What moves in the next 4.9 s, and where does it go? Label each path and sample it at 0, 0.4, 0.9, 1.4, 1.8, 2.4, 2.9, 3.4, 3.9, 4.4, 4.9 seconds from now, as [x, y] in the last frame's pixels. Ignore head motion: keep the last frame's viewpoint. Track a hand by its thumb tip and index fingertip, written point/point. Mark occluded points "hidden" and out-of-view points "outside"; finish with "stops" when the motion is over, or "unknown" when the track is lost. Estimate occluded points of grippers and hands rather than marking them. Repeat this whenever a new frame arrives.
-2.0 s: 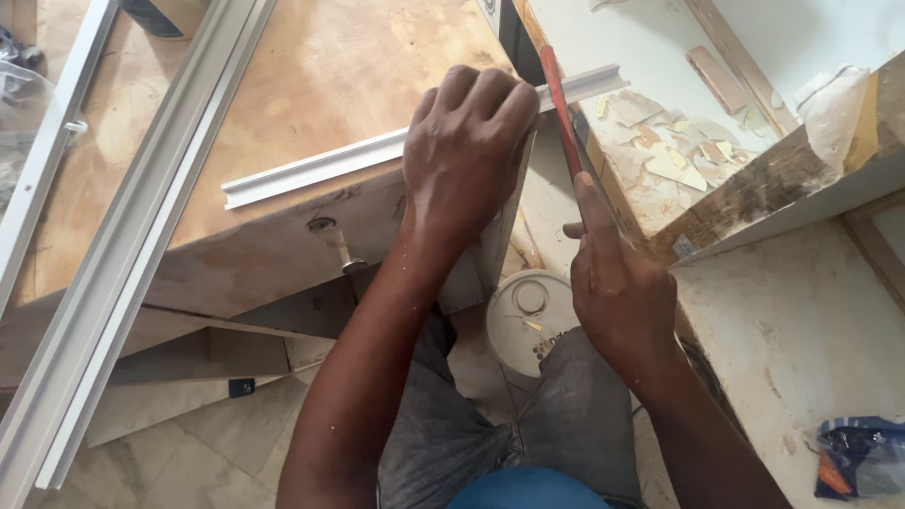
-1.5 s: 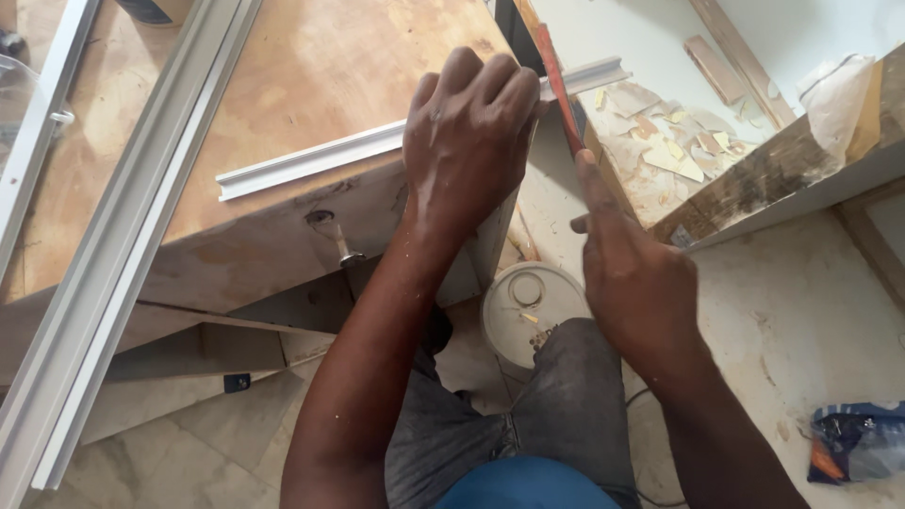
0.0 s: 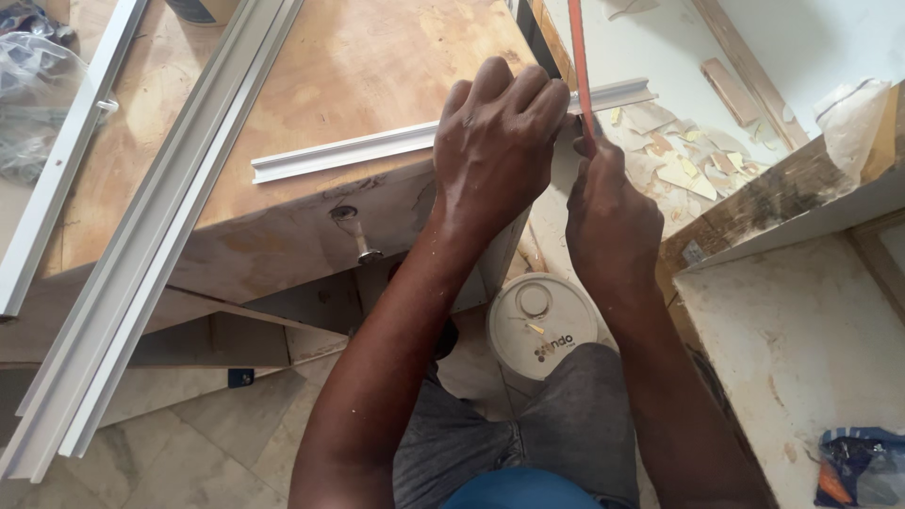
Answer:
red hacksaw blade: [587, 113] [584, 123] [595, 139] [588, 139] [585, 117] [599, 197] [592, 182] [588, 130] [582, 172] [584, 112] [587, 101]
left hand: [551, 112]/[546, 117] [547, 117]/[548, 112] [569, 117]/[550, 121] [571, 119]/[558, 121] [569, 119]/[558, 121] [575, 113]/[555, 115] [572, 115]/[558, 108] [572, 116]/[553, 120] [571, 114]/[555, 112] [569, 119]/[553, 115] [571, 111]/[558, 111]
right hand: [583, 164]/[595, 142] [575, 175]/[589, 144] [587, 195]/[595, 180] [581, 203]/[588, 192] [582, 188]/[588, 176] [596, 243]/[598, 221] [587, 217]/[592, 198] [585, 198]/[586, 180] [578, 225]/[580, 212] [580, 177]/[585, 164] [587, 176]/[592, 161]

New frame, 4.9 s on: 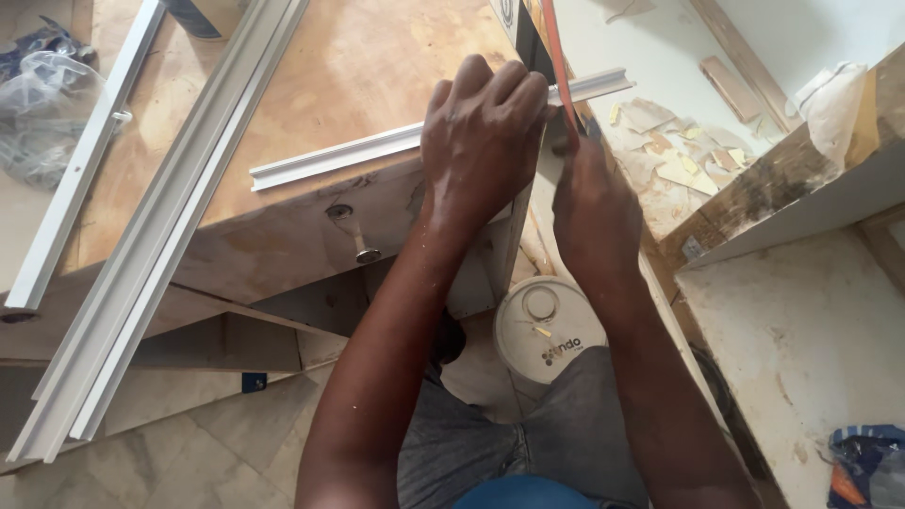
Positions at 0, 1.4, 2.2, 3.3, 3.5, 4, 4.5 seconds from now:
short white channel strip: [441, 130] [440, 140] [430, 148] [429, 145] [429, 147] [429, 146] [438, 142]
red hacksaw blade: [566, 99] [563, 107] [555, 108] [576, 191] [572, 169] [567, 182] [560, 128]
left hand: [545, 106]/[532, 107] [542, 118]/[524, 118] [540, 123]/[513, 127] stops
right hand: [571, 170]/[575, 156] [562, 176]/[570, 152] [560, 166]/[571, 165] [572, 234]/[572, 220] [573, 227]/[570, 216] [566, 220]/[567, 210] [557, 190]/[571, 169]

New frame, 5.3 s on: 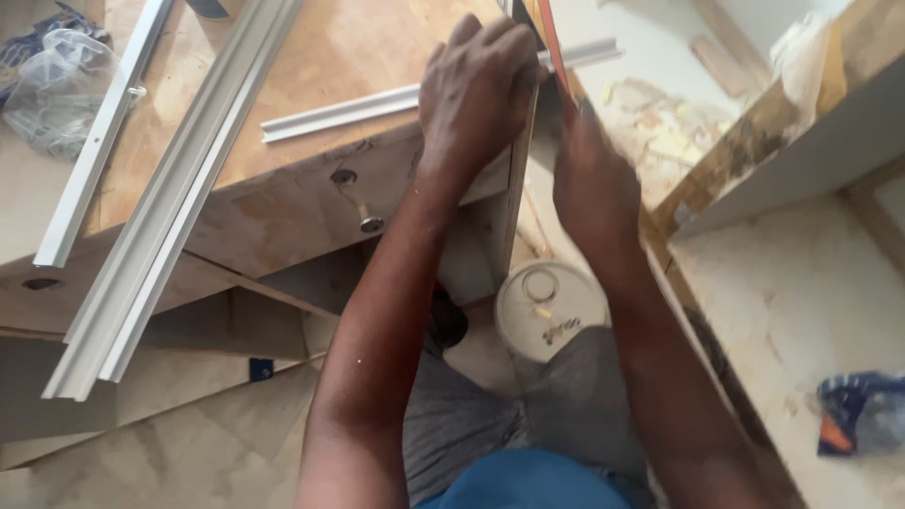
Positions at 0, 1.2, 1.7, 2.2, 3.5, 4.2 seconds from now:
red hacksaw blade: [563, 85] [564, 105] [564, 73] [556, 56] [559, 54] [561, 75]
right hand: [567, 140]/[578, 121] [563, 159]/[567, 140] [565, 127]/[571, 122] [566, 114]/[571, 111] [560, 116]/[563, 116] [563, 132]/[568, 133]

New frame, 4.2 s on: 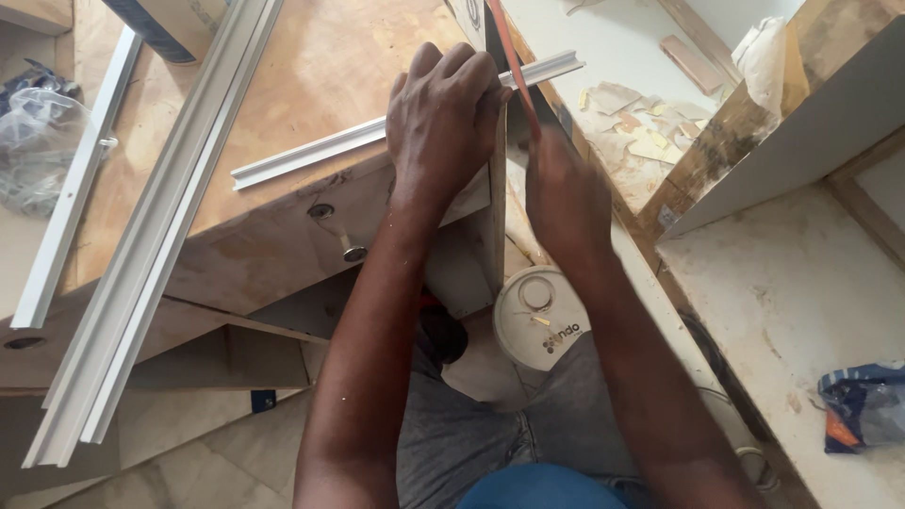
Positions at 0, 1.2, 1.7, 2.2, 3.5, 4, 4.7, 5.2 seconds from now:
red hacksaw blade: [525, 96] [534, 138] [533, 121] [529, 96] [531, 138] [531, 114] [543, 132] [536, 131]
right hand: [532, 152]/[538, 152] [532, 168]/[537, 158] [529, 167]/[530, 155] [530, 149]/[531, 143] [525, 181]/[527, 162] [536, 172]/[534, 159] [548, 174]/[560, 182] [538, 177]/[539, 163]

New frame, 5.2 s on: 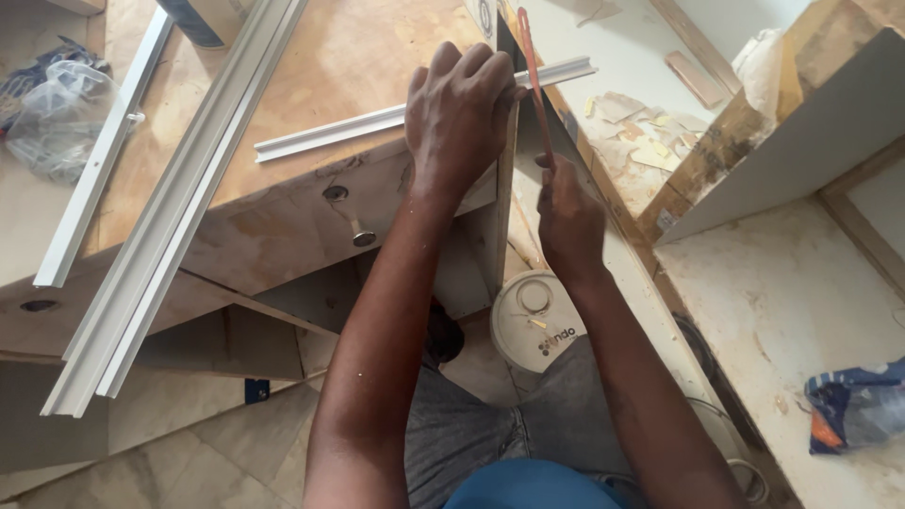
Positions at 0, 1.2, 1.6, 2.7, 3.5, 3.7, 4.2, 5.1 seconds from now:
red hacksaw blade: [544, 127] [572, 144] [558, 142] [539, 95] [539, 89] [558, 169] [560, 125] [556, 158]
right hand: [545, 172]/[546, 158] [579, 196]/[587, 132] [567, 207]/[570, 149] [553, 174]/[551, 117] [558, 173]/[553, 111] [567, 232]/[571, 173] [566, 190]/[571, 125] [563, 219]/[564, 157]

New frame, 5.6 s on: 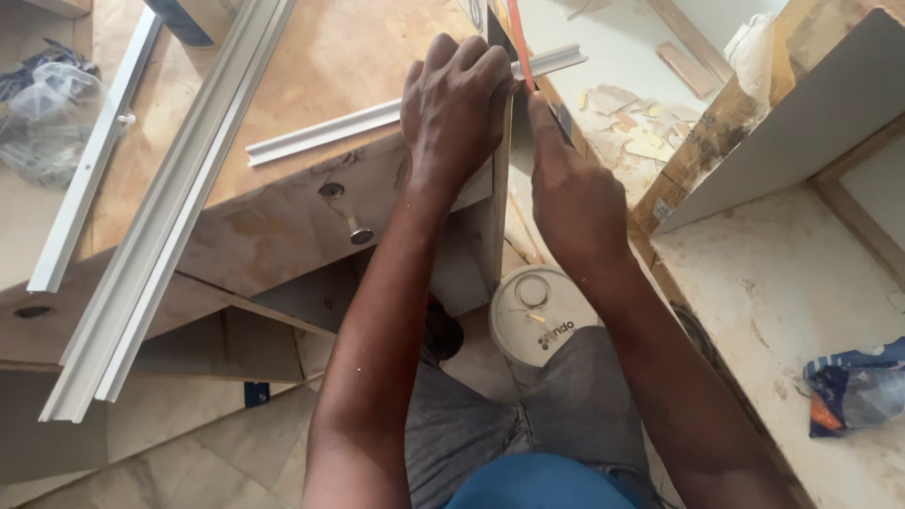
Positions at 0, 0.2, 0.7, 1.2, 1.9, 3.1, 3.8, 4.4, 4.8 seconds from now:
red hacksaw blade: [532, 88] [535, 100] [537, 120] [527, 76] [565, 157] [541, 129] [527, 76] stops
left hand: [514, 75]/[497, 77] [510, 79]/[496, 79] [510, 75]/[495, 73] [514, 78]/[501, 78] [507, 71]/[496, 57] [507, 51]/[489, 57] stops
right hand: [544, 164]/[545, 104] [549, 169]/[540, 110] [552, 175]/[549, 122] [546, 153]/[539, 90] [570, 226]/[590, 175] [554, 207]/[555, 143] [539, 152]/[540, 90] [533, 151]/[545, 96] [542, 150]/[547, 80]

